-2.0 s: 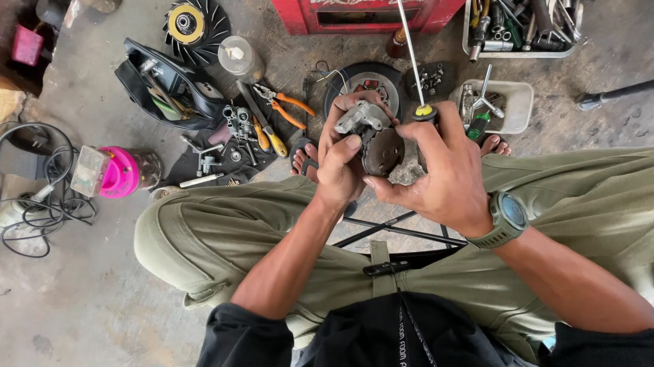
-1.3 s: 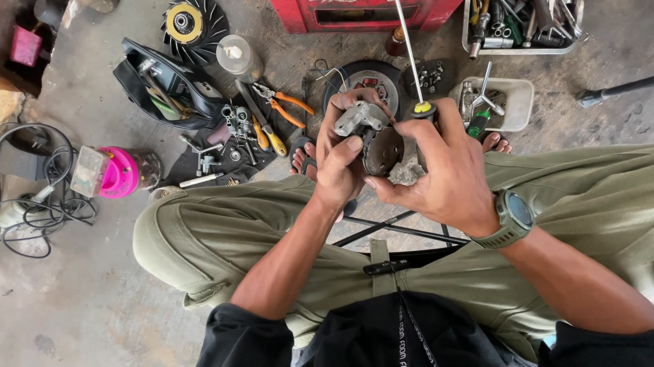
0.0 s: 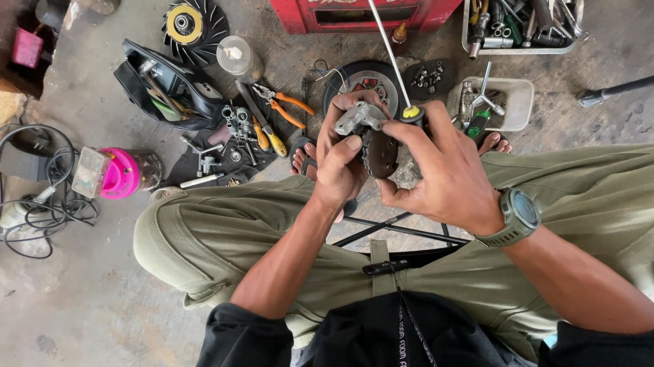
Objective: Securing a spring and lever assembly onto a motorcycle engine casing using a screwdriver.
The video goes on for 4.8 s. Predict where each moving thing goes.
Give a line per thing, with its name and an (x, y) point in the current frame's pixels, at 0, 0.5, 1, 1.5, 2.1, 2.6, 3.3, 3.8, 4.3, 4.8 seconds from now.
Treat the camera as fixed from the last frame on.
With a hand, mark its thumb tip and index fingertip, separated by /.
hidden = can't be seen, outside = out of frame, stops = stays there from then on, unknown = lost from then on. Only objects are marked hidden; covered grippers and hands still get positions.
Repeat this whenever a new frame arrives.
metal lever assembly with toothed disc: (372, 139) (375, 135) (372, 146) (372, 145) (368, 136) (371, 115) (352, 110) stops
long screwdriver with black and yellow handle: (407, 100) (417, 92) (413, 103) (426, 88) (446, 77) (583, 45) (525, 93) (520, 138) (499, 141) hidden
left hand: (357, 141)/(358, 109) (345, 132)/(364, 95) (344, 144)/(373, 97) (342, 139)/(372, 100) (333, 128)/(358, 95) (362, 95)/(372, 91) (343, 93)/(347, 92) (343, 92)/(346, 92) (344, 89)/(348, 93) (345, 94)/(351, 95)
right hand: (380, 177)/(391, 124) (376, 178)/(394, 120) (377, 188)/(391, 130) (378, 199)/(400, 119) (405, 164)/(413, 100) (582, 40)/(623, 10) (514, 97)/(513, 101) (506, 111)/(516, 118) (483, 133)/(500, 126) (453, 120)/(473, 114)

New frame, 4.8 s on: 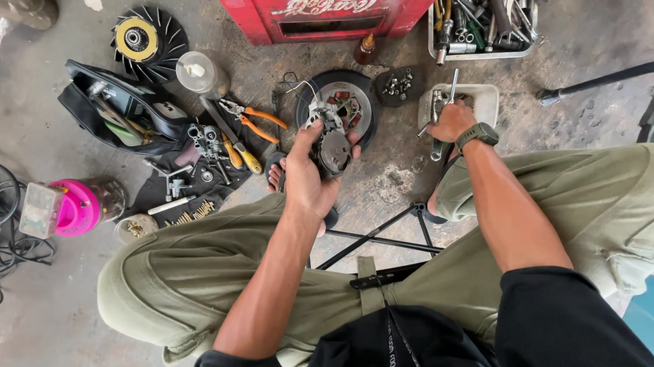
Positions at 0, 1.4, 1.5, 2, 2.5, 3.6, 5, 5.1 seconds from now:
metal lever assembly with toothed disc: (330, 141) (332, 138) (335, 144) (357, 187) (367, 209) (373, 208) (382, 216) (382, 217)
small metal coil spring: hidden (397, 65) (401, 56) (455, 162) (431, 221) (410, 218) (415, 207) (414, 207)
left hand: (320, 124)/(326, 123) (319, 135)/(331, 98) (323, 142)/(337, 101) (347, 186)/(364, 135) (355, 208)/(374, 159) (370, 203)/(369, 159) (388, 212)/(385, 169) (389, 213)/(384, 170)
right hand: (426, 128)/(444, 121) (393, 66)/(403, 55) (394, 57)/(402, 46) (448, 192)/(478, 141) (431, 240)/(444, 204) (421, 235)/(426, 222) (424, 212)/(440, 198) (422, 210)/(437, 198)

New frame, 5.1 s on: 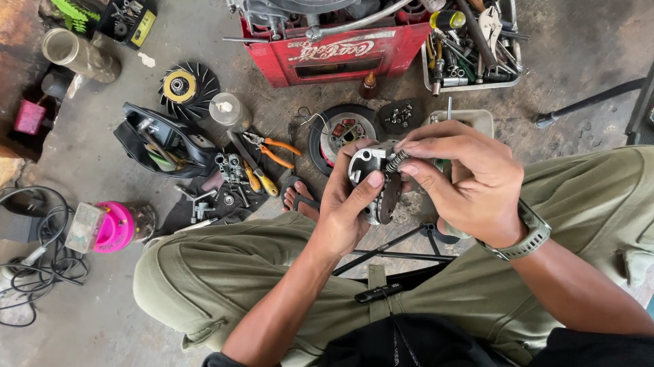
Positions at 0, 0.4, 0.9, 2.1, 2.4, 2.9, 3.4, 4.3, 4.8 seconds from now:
left hand: (379, 177)/(376, 148) (379, 179)/(379, 149) (377, 172)/(380, 155) (379, 176)/(373, 157) (381, 181)/(369, 158) (383, 181)/(369, 155) (374, 181)/(371, 162) stops
right hand: (403, 164)/(412, 150) (401, 164)/(409, 156) (399, 161)/(397, 152) (392, 169)/(398, 154) (395, 168)/(408, 152) (405, 165)/(409, 152) (388, 181)/(396, 159) (381, 176)/(395, 165) (385, 180)/(398, 162)

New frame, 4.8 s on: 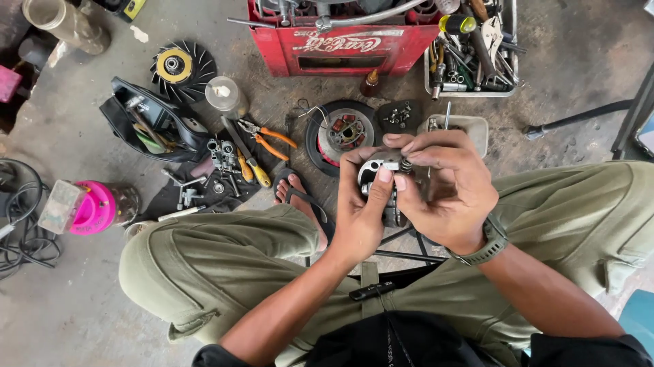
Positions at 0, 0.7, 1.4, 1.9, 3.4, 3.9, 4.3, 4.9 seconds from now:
metal lever assembly with toothed disc: (383, 183) (383, 167) (365, 151) (362, 154) (370, 159) (368, 158) (372, 162) (371, 163)
long screwdriver with black and yellow handle: hidden hidden (433, 148) (573, 50) (538, 141) (523, 192) (519, 193) (532, 198)
small metal coil spring: (405, 165) (403, 161) hidden hidden (383, 142) stops
left hand: (385, 173)/(379, 158) (405, 175)/(387, 142) (365, 126)/(370, 127) (363, 134)/(366, 126) (376, 143)/(380, 127) (380, 145)/(376, 124) (377, 148)/(380, 130) (377, 151)/(380, 129)
right hand: (402, 176)/(418, 158) (419, 159)/(417, 148) (432, 157)/(433, 139) (532, 56)/(561, 35) (539, 147)/(541, 128) (427, 161)/(436, 144) (418, 154)/(411, 139) (436, 154)/(431, 148)

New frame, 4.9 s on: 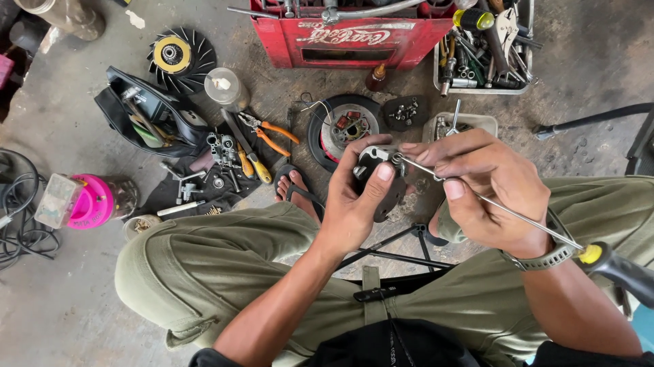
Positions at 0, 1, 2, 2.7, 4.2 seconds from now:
metal lever assembly with toothed disc: (380, 180) (390, 194) (392, 198) (390, 198) (393, 204)
long screwdriver with black and yellow handle: (557, 236) (546, 234) (563, 240) (553, 223) (544, 215)
small metal coil spring: (395, 161) (394, 174) (396, 183) (391, 175) (395, 184)
left hand: (388, 170)/(390, 143) (386, 168)/(405, 162) (389, 186)/(409, 162) (383, 182)/(409, 167) (386, 184)/(414, 169)
right hand: (452, 179)/(446, 171) (430, 187)/(423, 179) (440, 196)/(430, 190) (446, 188)/(433, 176) (429, 186)/(419, 183)

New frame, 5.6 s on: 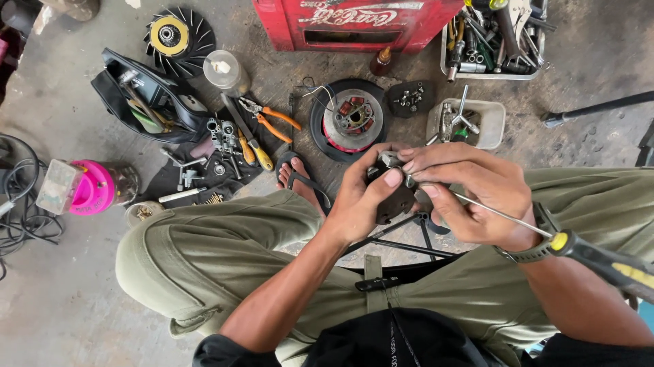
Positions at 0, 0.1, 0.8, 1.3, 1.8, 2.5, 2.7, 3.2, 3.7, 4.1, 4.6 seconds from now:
long screwdriver with black and yellow handle: (542, 232) (543, 237) (528, 267) (531, 257) (521, 257) (562, 201) (563, 207) (559, 236) (550, 246) (552, 239) (555, 218)
small metal coil spring: hidden hidden hidden hidden hidden (402, 161) (400, 160) (402, 161) (404, 158) (403, 152) (390, 148)
left hand: (396, 173)/(405, 152) (396, 177)/(404, 152) (399, 181)/(405, 147) (402, 180)/(401, 147) (401, 178)/(401, 146) (393, 165)/(406, 143) (393, 161)/(413, 151) (392, 159)/(410, 148) (395, 167)/(408, 144) (398, 166)/(405, 139) (394, 162)/(392, 137)
right hand: (425, 184)/(419, 176) (428, 186)/(419, 180) (426, 200)/(418, 185) (430, 192)/(419, 179) (426, 194)/(419, 181) (437, 166)/(430, 161) (439, 166)/(429, 158) (442, 171)/(435, 163) (440, 178)/(433, 164) (443, 173)/(438, 157) (447, 170)/(436, 160)

